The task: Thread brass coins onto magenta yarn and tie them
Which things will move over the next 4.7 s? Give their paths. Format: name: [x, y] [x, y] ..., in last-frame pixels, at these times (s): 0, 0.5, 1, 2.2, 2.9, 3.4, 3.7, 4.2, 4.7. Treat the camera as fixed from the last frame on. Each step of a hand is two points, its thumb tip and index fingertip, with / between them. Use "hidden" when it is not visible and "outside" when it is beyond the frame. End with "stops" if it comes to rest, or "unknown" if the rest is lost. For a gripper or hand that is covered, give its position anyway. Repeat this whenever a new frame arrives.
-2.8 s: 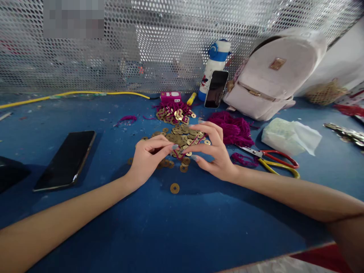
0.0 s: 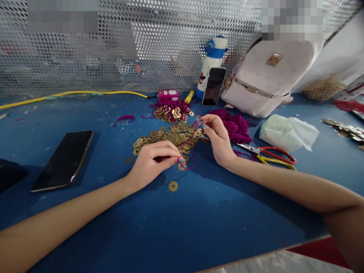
magenta yarn strand with threaded brass coins: [189, 148] [173, 148] [183, 154] [185, 153] [183, 157] [183, 155] [186, 152] [186, 151] [182, 152]
left hand: [182, 157]/[183, 163] [172, 142]/[174, 148] [178, 154]/[179, 159] [178, 152]/[182, 156] [179, 154]/[183, 158] [178, 151]/[183, 155] [180, 154]/[184, 156] [179, 152]/[181, 155] [177, 149]/[180, 152]
right hand: [205, 126]/[203, 121] [179, 164]/[169, 151] [184, 169]/[182, 176] [185, 147]/[182, 146] [182, 155]/[184, 154] [189, 154]/[203, 164] [194, 140]/[194, 146] [206, 126]/[201, 120] [183, 163]/[185, 164]

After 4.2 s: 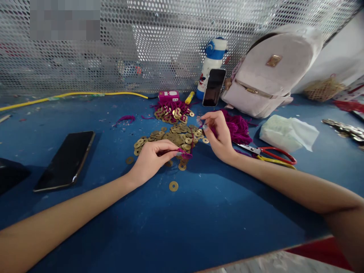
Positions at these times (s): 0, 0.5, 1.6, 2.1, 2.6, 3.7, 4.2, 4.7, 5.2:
magenta yarn strand with threaded brass coins: [187, 151] [182, 152] [183, 153] [184, 149] [184, 149] [188, 146] [180, 151] [185, 157] [179, 154]
left hand: [180, 152]/[181, 155] [178, 149]/[180, 152] [178, 149]/[181, 152] [179, 153]/[180, 152] [180, 156]/[178, 154] [181, 153]/[183, 157] [176, 147]/[178, 151] [184, 167]/[184, 173] [177, 149]/[178, 157]
right hand: [206, 127]/[201, 120] [183, 163]/[185, 164] [177, 178]/[179, 180] [184, 152]/[175, 145] [189, 143]/[191, 159] [197, 129]/[194, 140] [179, 163]/[179, 163] [189, 162]/[185, 167] [183, 157]/[184, 167]

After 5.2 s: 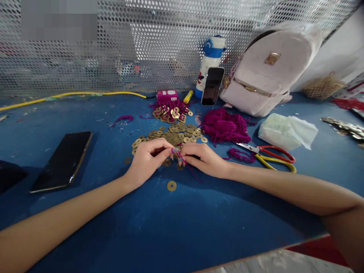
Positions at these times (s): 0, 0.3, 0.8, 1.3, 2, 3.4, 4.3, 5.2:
magenta yarn strand with threaded brass coins: [177, 154] [181, 159] [193, 150] [174, 149] [180, 154] [182, 154] [181, 159] [181, 157]
left hand: [175, 149]/[175, 157] [181, 157]/[183, 162] [186, 173]/[189, 178] [170, 143]/[172, 147] [175, 151]/[177, 156] [177, 153]/[180, 157] [180, 157]/[181, 160] [178, 155]/[181, 159]
right hand: [181, 157]/[182, 167] [180, 167]/[184, 168] [194, 126]/[200, 141] [180, 169]/[169, 155] [177, 170]/[179, 175] [182, 148]/[182, 149] [181, 158]/[183, 155] [182, 157]/[182, 153]

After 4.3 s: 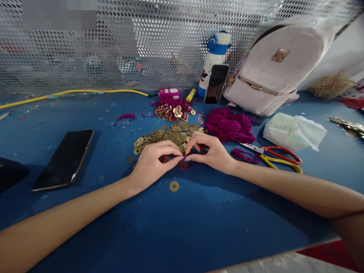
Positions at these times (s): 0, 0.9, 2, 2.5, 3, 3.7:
magenta yarn strand with threaded brass coins: [184, 159] [184, 157] [185, 145] [178, 150] [182, 148] [186, 147]
left hand: [183, 157]/[184, 160] [181, 155]/[184, 158] [177, 149]/[179, 150] [175, 146]/[176, 146] [178, 147]/[176, 144] [178, 151]/[172, 146]
right hand: [184, 158]/[186, 155] [185, 157]/[185, 153] [192, 138]/[193, 140] [178, 160]/[181, 160] [186, 149]/[186, 155] [198, 136]/[198, 147]

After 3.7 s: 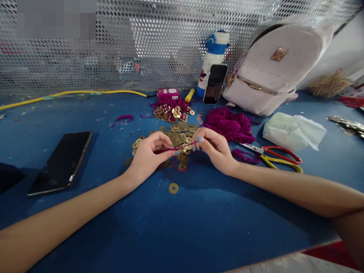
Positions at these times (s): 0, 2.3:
magenta yarn strand with threaded brass coins: [185, 148] [186, 159]
left hand: [177, 152]/[171, 148] [181, 151]/[181, 155]

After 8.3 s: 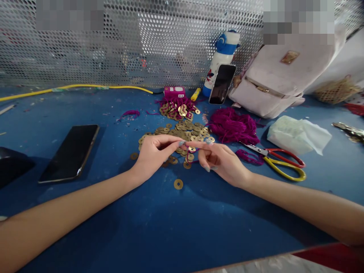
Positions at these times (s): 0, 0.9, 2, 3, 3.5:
magenta yarn strand with threaded brass coins: [190, 151] [192, 153] [194, 165] [205, 156] [193, 155]
left hand: [181, 142]/[185, 144] [187, 149]/[182, 149] [195, 173]/[194, 176] [195, 167]/[195, 171] [187, 153]/[189, 155]
right hand: [205, 141]/[186, 148] [199, 155]/[196, 158] [198, 163]/[195, 163] [208, 142]/[210, 157] [205, 138]/[199, 130]

